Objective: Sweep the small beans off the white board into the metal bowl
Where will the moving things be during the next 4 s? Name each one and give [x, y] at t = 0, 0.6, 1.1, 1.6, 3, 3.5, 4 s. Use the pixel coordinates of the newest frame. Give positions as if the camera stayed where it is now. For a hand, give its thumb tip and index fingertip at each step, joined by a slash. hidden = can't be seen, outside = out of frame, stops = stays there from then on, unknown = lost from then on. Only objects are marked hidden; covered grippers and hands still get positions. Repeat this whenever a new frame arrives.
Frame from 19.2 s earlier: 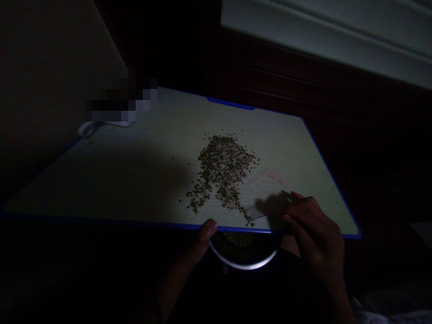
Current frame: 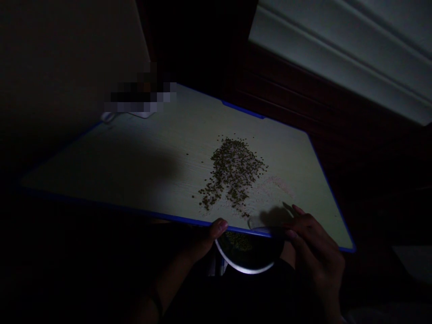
small flat scraper: [267, 224] [266, 207] [266, 199] [267, 217] [270, 223] [264, 221] [263, 211]
right hand: [288, 234]/[285, 237] [287, 220]/[280, 215] [285, 212]/[278, 208] [289, 228]/[284, 229] [291, 231]/[287, 234] [283, 231]/[278, 232] [284, 226]/[279, 224]

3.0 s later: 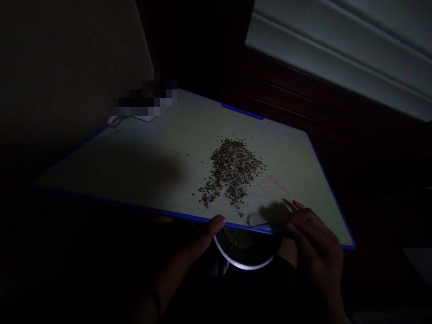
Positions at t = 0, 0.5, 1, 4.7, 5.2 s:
small flat scraper: [267, 221] [261, 219] [260, 209] [261, 207] [257, 209]
right hand: [287, 228]/[284, 231] [279, 228]/[274, 228] [280, 222]/[275, 221] [279, 221]/[274, 217] [278, 221]/[271, 219]

